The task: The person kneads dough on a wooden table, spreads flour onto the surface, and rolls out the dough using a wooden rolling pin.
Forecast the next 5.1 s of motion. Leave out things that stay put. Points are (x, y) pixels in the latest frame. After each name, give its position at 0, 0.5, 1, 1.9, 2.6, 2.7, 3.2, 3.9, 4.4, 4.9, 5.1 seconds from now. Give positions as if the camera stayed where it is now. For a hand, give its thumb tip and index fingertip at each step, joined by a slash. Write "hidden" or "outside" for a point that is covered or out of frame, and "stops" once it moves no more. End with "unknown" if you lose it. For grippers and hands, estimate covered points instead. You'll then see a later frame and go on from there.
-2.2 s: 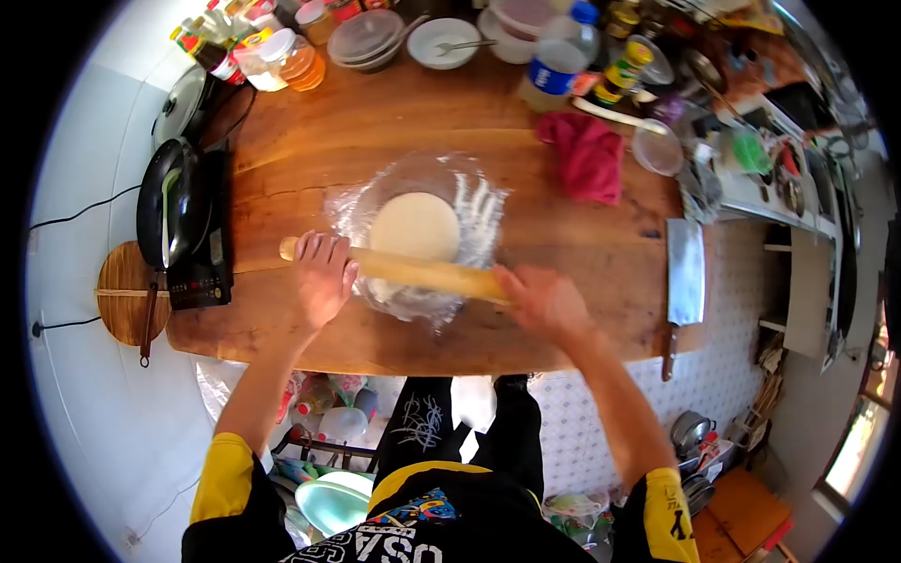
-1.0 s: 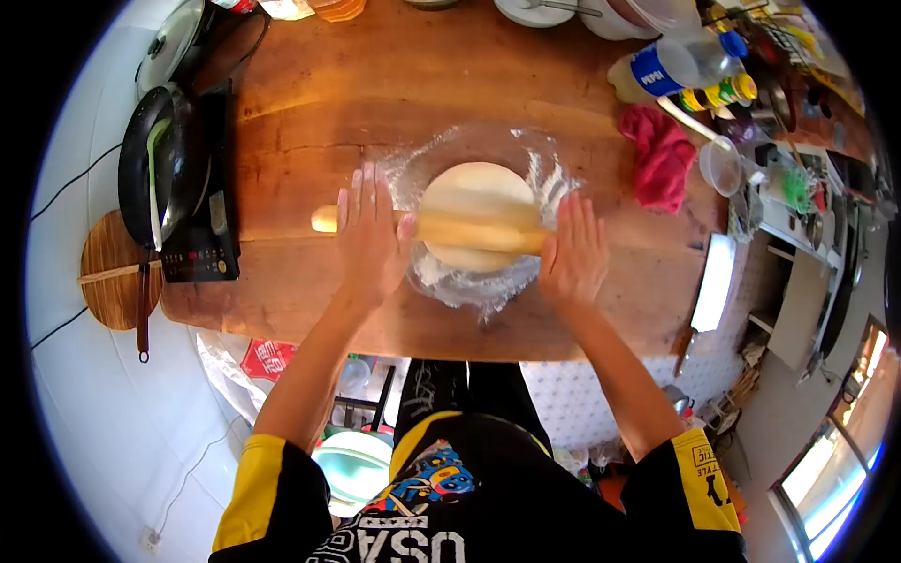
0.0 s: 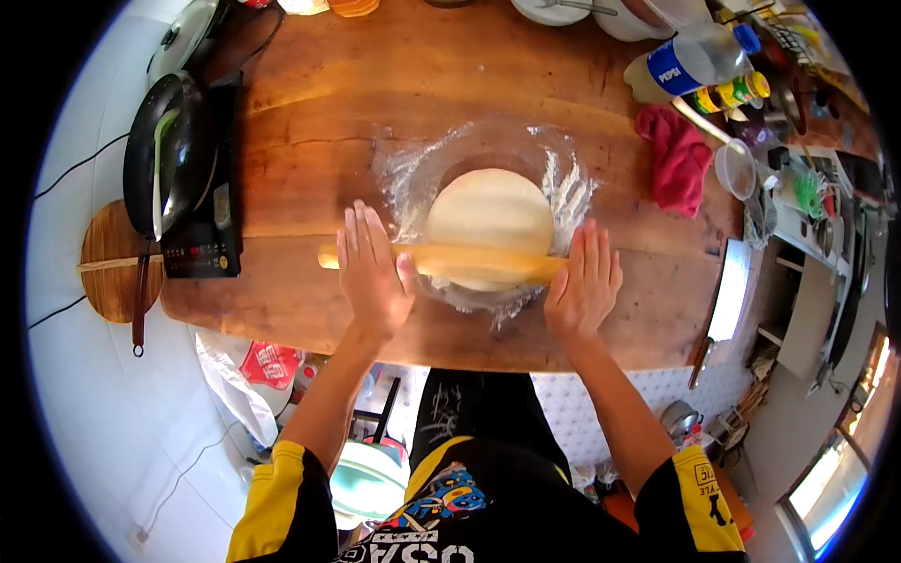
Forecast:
wooden rolling pin: (467, 263) (475, 245) (472, 271) (478, 165) (480, 145) (478, 162) (471, 169) (462, 197) (472, 180) (464, 255) (466, 240)
left hand: (403, 252)/(372, 209) (409, 230)/(380, 191) (401, 254)/(379, 216) (394, 130)/(389, 136) (406, 106)/(395, 118) (401, 130)/(398, 122) (402, 120)/(388, 83) (407, 155)/(380, 108) (434, 118)/(413, 87) (394, 251)/(374, 206) (403, 185)/(385, 141)
right hand: (564, 255)/(583, 218) (563, 235)/(585, 200) (564, 265)/(576, 233) (549, 126)/(562, 125) (555, 117)/(565, 118) (549, 152)/(560, 135) (564, 172)/(591, 136) (565, 193)/(589, 160) (550, 156)/(571, 129) (523, 294)/(546, 254) (545, 213)/(572, 176)

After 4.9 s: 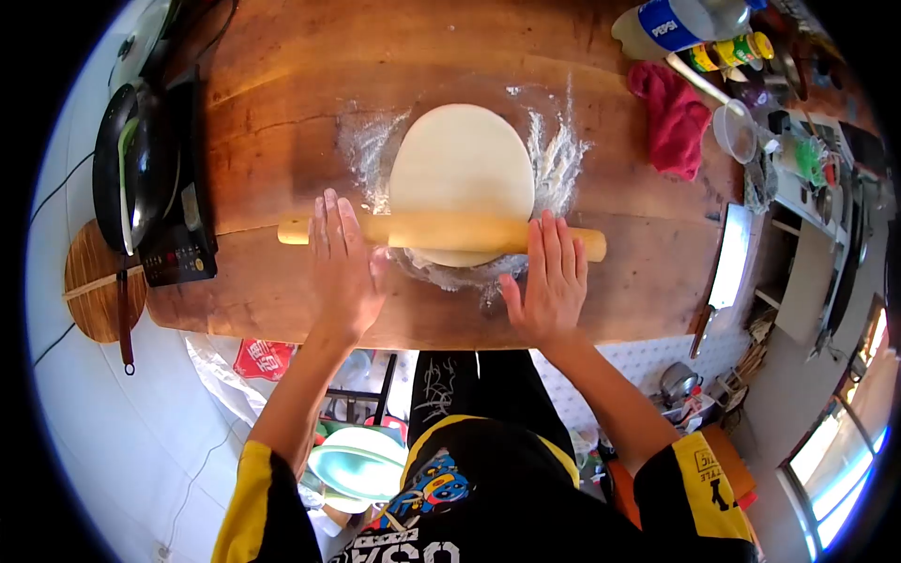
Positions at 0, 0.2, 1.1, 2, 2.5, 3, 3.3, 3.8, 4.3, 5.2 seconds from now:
wooden rolling pin: (443, 232) (445, 213) (442, 254) (439, 114) (443, 206) (463, 209) (461, 221) (447, 203) (443, 168) (437, 126)
left hand: (367, 234)/(341, 188) (371, 161)/(347, 116) (374, 233)/(353, 192) (385, 73)/(365, 45) (380, 223)/(378, 178) (403, 194)/(373, 143) (406, 225)/(371, 179) (365, 187)/(335, 153) (373, 132)/(346, 99) (369, 107)/(354, 96)
right hand: (512, 270)/(535, 225) (531, 180)/(559, 138) (520, 219)/(533, 184) (529, 60)/(548, 50) (544, 231)/(544, 193) (566, 165)/(596, 127) (558, 193)/(578, 156) (533, 131)/(547, 87) (508, 108)/(517, 75) (496, 73)/(517, 67)

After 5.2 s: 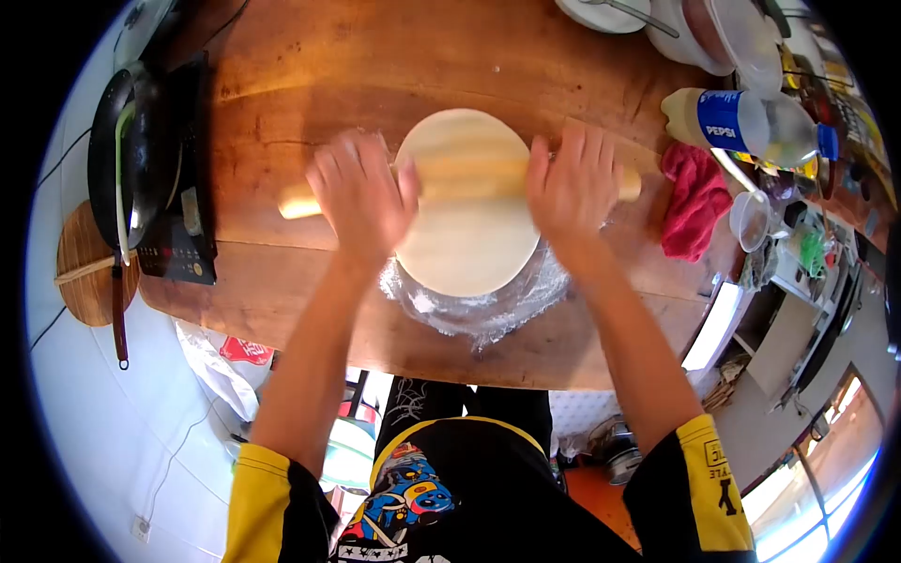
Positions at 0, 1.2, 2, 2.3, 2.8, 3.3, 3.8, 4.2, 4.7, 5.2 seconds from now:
wooden rolling pin: (462, 180) (455, 239) (635, 290) (639, 293) (650, 294) (650, 294) (650, 294) (661, 282) (460, 298) (454, 302)
flat round of dough: (465, 207) (465, 207) (473, 207) (477, 219) (480, 259) (583, 244) (484, 262) (470, 250) stops
left hand: (394, 155)/(379, 137) (375, 312)/(363, 271) (411, 146)/(397, 98) (471, 159)/(521, 124) (441, 236)/(447, 209) (504, 281)/(537, 275) (423, 318)/(439, 309) (504, 293)/(513, 248) (392, 331)/(383, 297) (391, 278)/(365, 235)
right hand: (536, 140)/(558, 135) (523, 279)/(523, 244) (615, 359)/(640, 352) (623, 351)/(654, 343) (490, 267)/(499, 232) (609, 310)/(607, 288) (555, 319)/(577, 288) (628, 351)/(655, 344) (543, 343)/(543, 315) (529, 265)/(567, 228)

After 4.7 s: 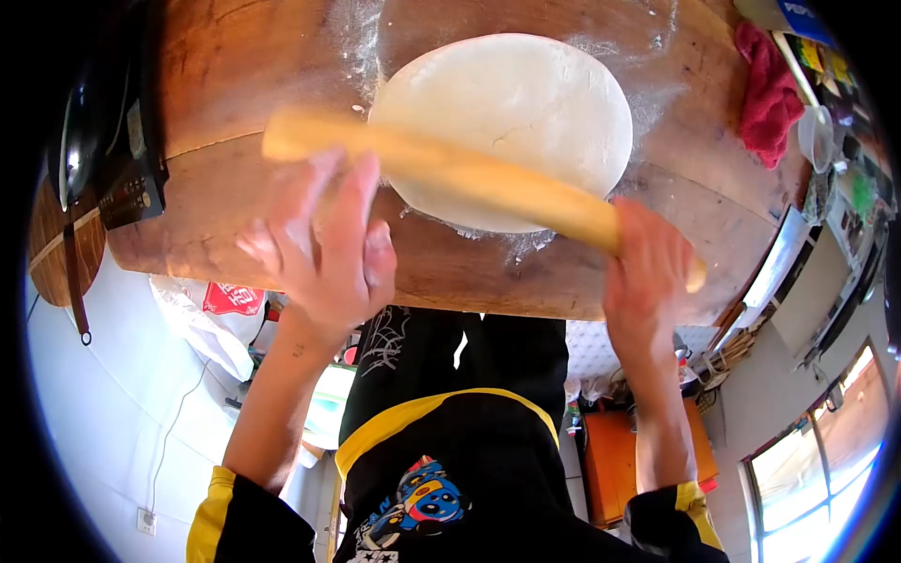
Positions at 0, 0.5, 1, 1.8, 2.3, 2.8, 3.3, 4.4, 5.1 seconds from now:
wooden rolling pin: (489, 183) (484, 176) (487, 87) (487, 220) (485, 123) (493, 125) (489, 52) (504, 121) (518, 154)
left hand: (381, 224)/(361, 157) (378, 136)/(340, 84) (360, 12)/outside (398, 204)/(341, 142) (342, 51)/(304, 15) (385, 163)/(378, 89) outside (385, 105)/(333, 53) (435, 172)/(384, 103)
right hand: (617, 247)/(621, 201) (601, 118)/(651, 71) (646, 27)/(664, 1) (625, 227)/(655, 179) (632, 65)/(658, 29) (633, 177)/(648, 120) outside (644, 94)/(676, 57) (644, 161)/(668, 99)

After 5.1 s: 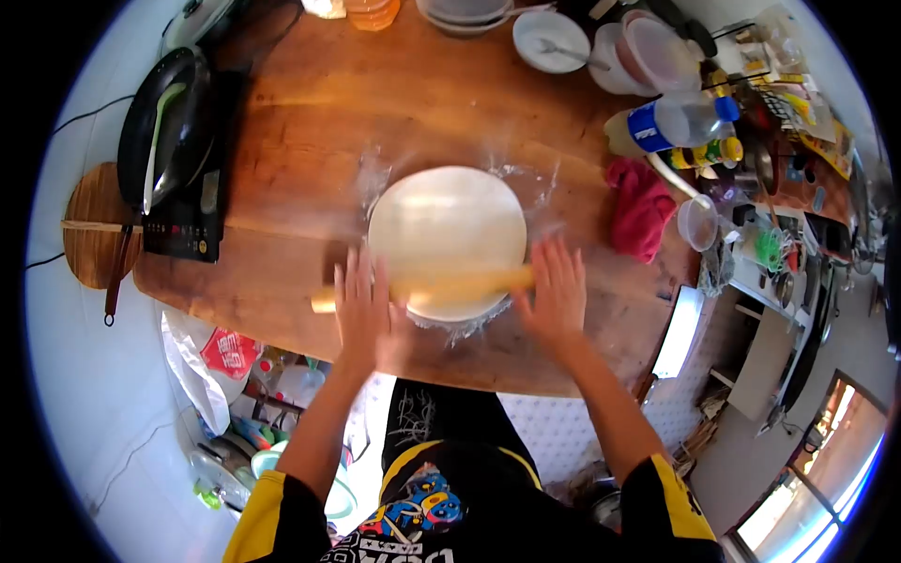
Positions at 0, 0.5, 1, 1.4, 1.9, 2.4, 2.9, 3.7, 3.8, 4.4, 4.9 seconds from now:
wooden rolling pin: (448, 287) (439, 227) (443, 296) (438, 292) (444, 297) (448, 315) (444, 170) (446, 180) (448, 152) (442, 201) (446, 188)
left hand: (402, 295)/(379, 253) (381, 213)/(348, 172) (384, 309)/(362, 277) (382, 278)/(368, 243) (386, 275)/(356, 234) (377, 325)/(377, 299) (381, 133)/(360, 101) (378, 146)/(361, 154) (378, 98)/(363, 117) (366, 201)/(348, 167) (369, 165)/(348, 131)
right hand: (519, 286)/(532, 247) (507, 246)/(535, 214) (507, 305)/(531, 268) (511, 291)/(525, 250) (526, 235)/(555, 201) (527, 327)/(526, 297) (514, 132)/(539, 105) (522, 153)/(535, 162) (530, 115)/(538, 133) (529, 213)/(550, 179) (537, 177)/(554, 157)

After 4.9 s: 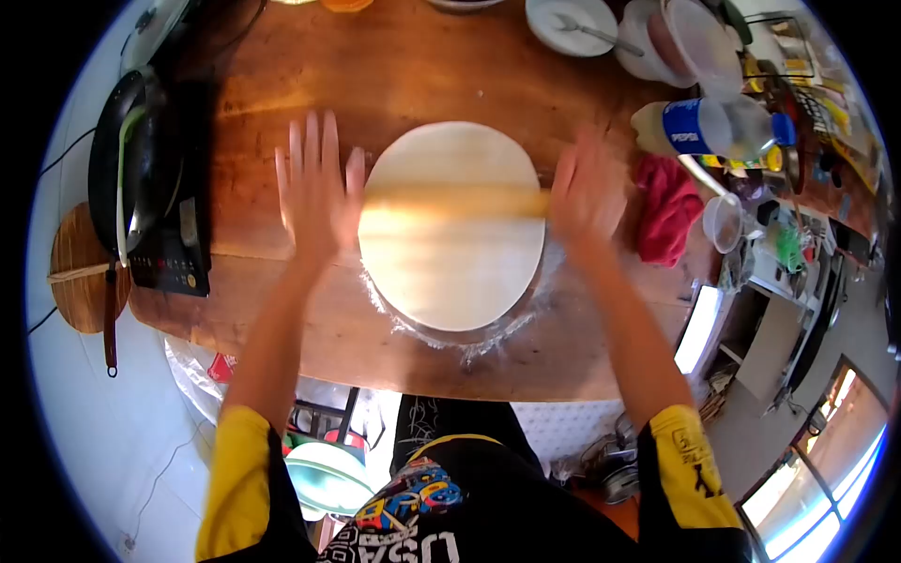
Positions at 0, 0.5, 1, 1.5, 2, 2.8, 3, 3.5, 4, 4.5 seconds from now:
wooden rolling pin: (452, 201) (451, 239) (452, 128) (449, 168) (461, 225) (513, 342) (579, 311) (630, 266) (598, 237) (598, 237)
left hand: (358, 179)/(329, 139) (364, 242)/(336, 200) (366, 109)/(352, 109) (376, 194)/(356, 168) (368, 213)/(350, 172) (396, 319)/(403, 295) (481, 320)/(476, 284) (465, 344)/(475, 313) (463, 320)/(468, 319) (462, 299)/(471, 294)
right hand: (559, 181)/(577, 157) (550, 249)/(571, 210) (541, 106)/(563, 81) (529, 196)/(544, 169) (545, 225)/(565, 189) (539, 343)/(553, 322) (577, 374)/(600, 355) (601, 341)/(625, 331) (529, 212)/(554, 188) (510, 161)/(504, 168)

